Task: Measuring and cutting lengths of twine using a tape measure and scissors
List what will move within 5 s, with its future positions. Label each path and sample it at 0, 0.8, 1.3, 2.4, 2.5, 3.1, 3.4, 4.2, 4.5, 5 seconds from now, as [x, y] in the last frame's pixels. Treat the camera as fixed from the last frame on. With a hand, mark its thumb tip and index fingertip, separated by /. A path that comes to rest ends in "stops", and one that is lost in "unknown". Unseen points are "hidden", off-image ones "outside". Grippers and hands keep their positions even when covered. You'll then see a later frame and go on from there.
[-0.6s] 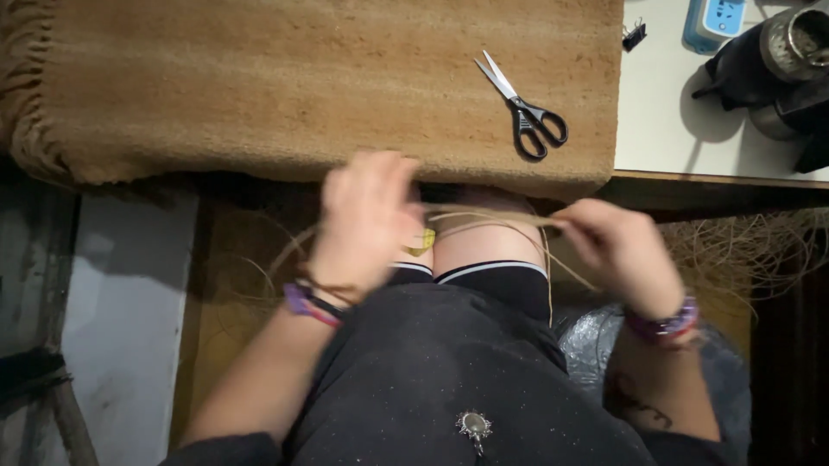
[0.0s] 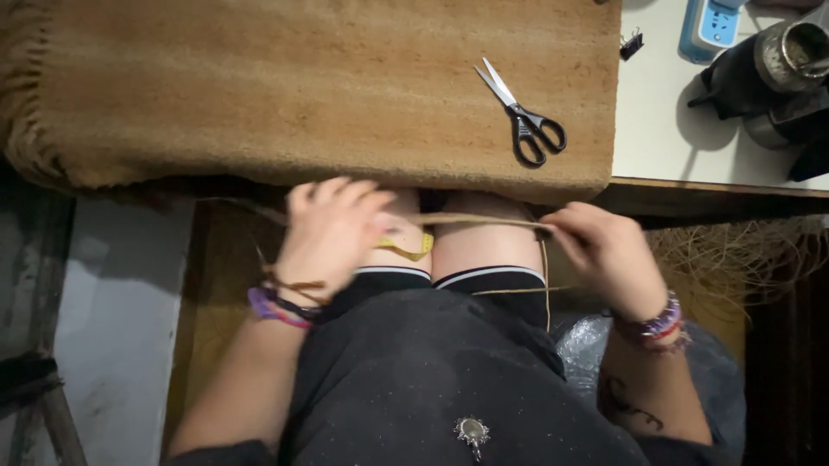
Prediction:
black-handled scissors: [519, 115] [519, 115] [519, 115] [480, 226] [468, 226] [484, 212] [516, 117] stops
bunch of tan twine strands: [453, 219] [487, 246] [489, 243] [432, 204] [436, 219] [438, 217] [454, 222] [441, 201] [449, 196] [449, 196]
left hand: [383, 225]/[388, 202] [495, 261]/[496, 210] [487, 254]/[492, 199] [416, 217]/[423, 216] [425, 227]/[429, 230] [435, 229]/[440, 245] [447, 235]/[454, 249] [439, 192]/[456, 185] [451, 189]/[467, 187] [400, 191]/[357, 139]
right hand: [550, 227]/[541, 224] [492, 245]/[488, 249] [498, 241]/[489, 232] [493, 294]/[476, 258] [481, 292]/[461, 250] [474, 249]/[477, 220] [540, 148]/[527, 135] [445, 223]/[436, 222] [458, 210]/[438, 204] [512, 218]/[522, 244]

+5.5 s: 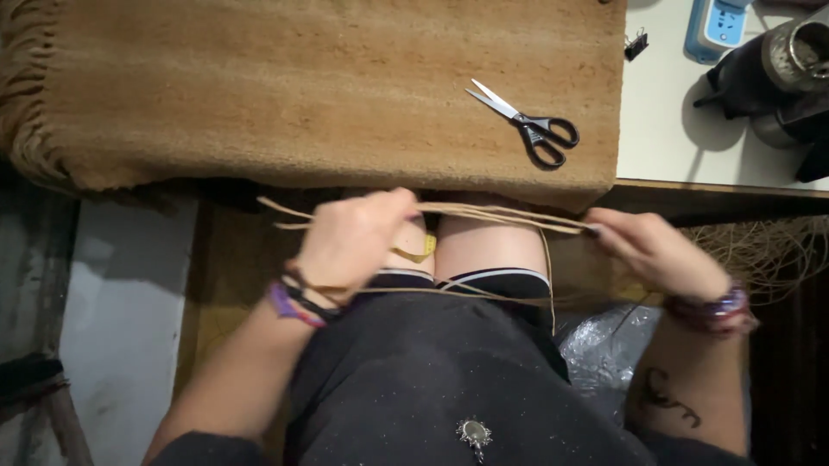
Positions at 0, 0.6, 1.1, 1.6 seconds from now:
bunch of tan twine strands: [460, 210] [504, 248] [468, 259] [463, 208]
left hand: [407, 218]/[408, 216] [500, 256]/[496, 246] [444, 262]/[440, 203] [374, 209]/[362, 217]
right hand: [593, 235]/[585, 235] [533, 252]/[523, 251] [561, 255]/[566, 255] [629, 238]/[630, 247]

